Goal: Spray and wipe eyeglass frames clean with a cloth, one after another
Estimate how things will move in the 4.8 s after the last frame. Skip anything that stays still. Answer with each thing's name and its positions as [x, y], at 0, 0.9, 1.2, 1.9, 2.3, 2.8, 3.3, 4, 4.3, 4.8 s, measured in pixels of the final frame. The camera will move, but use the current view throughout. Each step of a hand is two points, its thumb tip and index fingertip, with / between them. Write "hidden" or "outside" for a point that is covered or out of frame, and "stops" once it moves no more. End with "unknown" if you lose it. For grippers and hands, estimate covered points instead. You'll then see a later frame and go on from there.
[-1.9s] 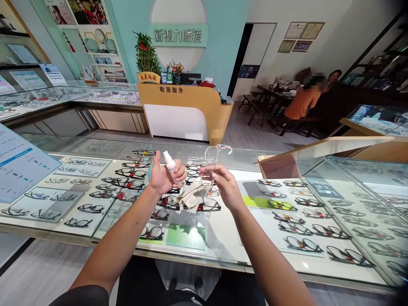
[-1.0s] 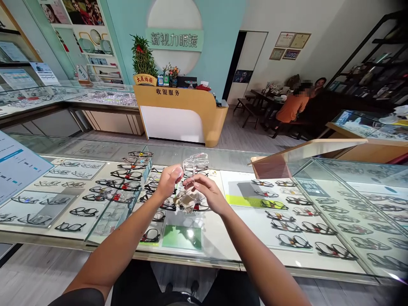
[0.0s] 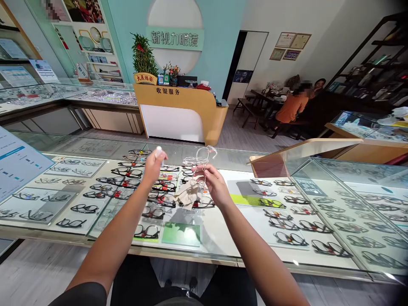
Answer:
small white spray bottle: [157, 154] [147, 156] stops
clear pinkish eyeglasses: [203, 163] [204, 165] [205, 164] [210, 160] [210, 161] [210, 161] [210, 160] [211, 160] [210, 160] [211, 154]
beige cleaning cloth: [188, 194] [188, 194] [188, 194] [188, 194] [190, 193] [191, 194] [188, 192] [190, 189] [188, 187] [187, 179]
left hand: [163, 153]/[165, 160] [151, 161]/[149, 159] [151, 161]/[150, 158] [191, 175]/[189, 179] [196, 188]/[197, 191] [198, 190]/[197, 191] [191, 180]/[195, 180] [191, 171]/[190, 169] [189, 166]/[187, 168] [187, 156]/[183, 159]
right hand: [203, 170]/[198, 169] [204, 169]/[199, 169] [205, 169]/[200, 169] [209, 166]/[205, 165] [209, 165]/[205, 165] [209, 166]/[205, 165] [209, 166]/[205, 165] [210, 165]/[206, 165] [210, 165]/[205, 165] [212, 157]/[206, 157]

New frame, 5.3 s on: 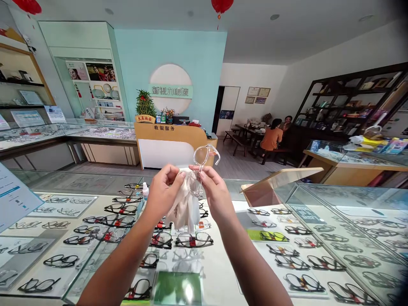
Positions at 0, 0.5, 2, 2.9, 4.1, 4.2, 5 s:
clear pinkish eyeglasses: [203, 167] [203, 164] [203, 168] [198, 170] [188, 179] stops
beige cleaning cloth: [185, 200] [188, 190] [196, 201] [191, 196] [180, 188] stops
left hand: [187, 173]/[180, 181] [192, 178]/[192, 182] [196, 177]/[203, 182] [195, 178]/[196, 180] [171, 157]/[184, 163] [174, 158]/[187, 164] [182, 166]/[179, 167]
right hand: [199, 172]/[194, 171] [199, 170]/[195, 169] [203, 172]/[197, 176] [199, 177]/[193, 180] [193, 178]/[190, 190] stops

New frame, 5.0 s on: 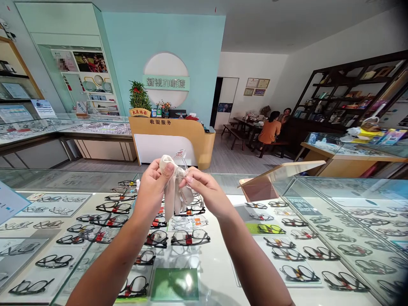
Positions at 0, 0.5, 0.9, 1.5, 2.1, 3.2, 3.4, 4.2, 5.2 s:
beige cleaning cloth: [172, 184] [174, 182] [180, 179] [179, 181] [179, 183] [181, 188] [181, 189] [184, 190] [175, 190]
left hand: [174, 163]/[172, 163] [178, 168]/[175, 173] [180, 171]/[179, 163] [183, 177]/[180, 177] [183, 179]/[180, 176] [177, 175]/[178, 179] [183, 181]/[180, 177] [175, 165]/[177, 176] [177, 170]/[174, 174]
right hand: [185, 176]/[181, 189] [187, 175]/[183, 190] [186, 176]/[182, 189] [186, 178]/[182, 191] [184, 178]/[182, 191] [186, 179]/[185, 194] [186, 179]/[185, 194] [185, 180]/[184, 194] [179, 185]/[176, 200]

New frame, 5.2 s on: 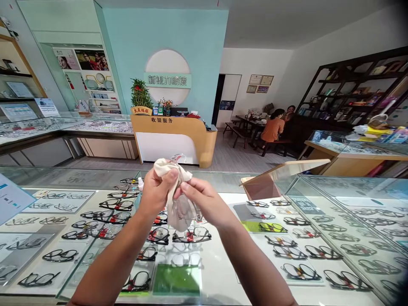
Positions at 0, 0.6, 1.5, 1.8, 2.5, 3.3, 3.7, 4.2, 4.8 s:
clear pinkish eyeglasses: [179, 180] [199, 163] [198, 195] [200, 198] [204, 204] [189, 163] [188, 160] [187, 161] [188, 157]
beige cleaning cloth: [176, 187] [155, 176] [163, 187] [165, 190] [168, 196] [153, 173] [153, 172] [153, 175] [154, 170]
left hand: [178, 168]/[176, 171] [161, 157]/[156, 165] [192, 203]/[180, 172] [192, 203]/[185, 180] [195, 217]/[184, 184] [179, 175]/[154, 163] [179, 170]/[157, 158] [180, 172]/[158, 156] [178, 167]/[160, 148]
right hand: [180, 182]/[177, 197] [206, 166]/[197, 181] [203, 193]/[202, 215] [204, 200]/[205, 222] [221, 184]/[206, 217] [200, 175]/[213, 154] [200, 170]/[208, 151] [197, 172]/[205, 155] [199, 169]/[213, 149]

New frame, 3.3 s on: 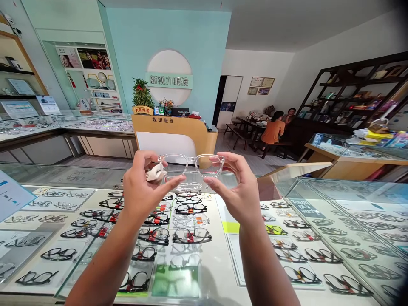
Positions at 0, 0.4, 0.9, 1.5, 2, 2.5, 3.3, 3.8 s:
clear pinkish eyeglasses: [191, 164] [190, 161] [189, 162] [191, 157] stops
left hand: [181, 175]/[157, 163] [181, 171]/[160, 159] [182, 173]/[161, 157] [180, 168]/[163, 148] [180, 166]/[162, 142] [182, 168]/[159, 149] [181, 168]/[159, 149] [182, 168]/[159, 144]
right hand: [203, 177]/[216, 156] [202, 171]/[211, 153] [199, 173]/[207, 156] [202, 170]/[216, 151] [200, 171]/[215, 148] [200, 170]/[213, 146] [202, 170]/[216, 145] [199, 172]/[221, 144]

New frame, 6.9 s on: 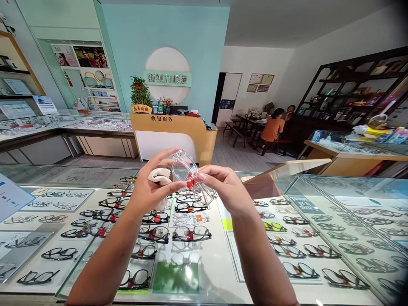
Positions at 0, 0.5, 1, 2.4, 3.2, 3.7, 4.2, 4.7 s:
small white spray bottle: hidden [141, 185] [141, 185] [141, 185] [141, 185] [141, 188] [141, 191] [114, 187]
clear pinkish eyeglasses: [193, 176] [191, 158] [186, 154] [178, 182] [183, 180] stops
beige cleaning cloth: [160, 177] [169, 182] [163, 178] [169, 173] [165, 179] [167, 174] hidden hidden
left hand: [188, 184]/[180, 149] [188, 177]/[189, 179] [184, 169]/[184, 167] [169, 183]/[165, 178] [166, 185]/[163, 180] [165, 181]/[162, 176] [148, 178]/[145, 173] [117, 172]/[111, 170]
right hand: [197, 174]/[194, 181] [199, 167]/[193, 169] [190, 175]/[182, 166] [205, 179]/[211, 190] [206, 182]/[209, 194] [206, 185]/[208, 195] [206, 190]/[208, 194] [192, 201]/[194, 208]

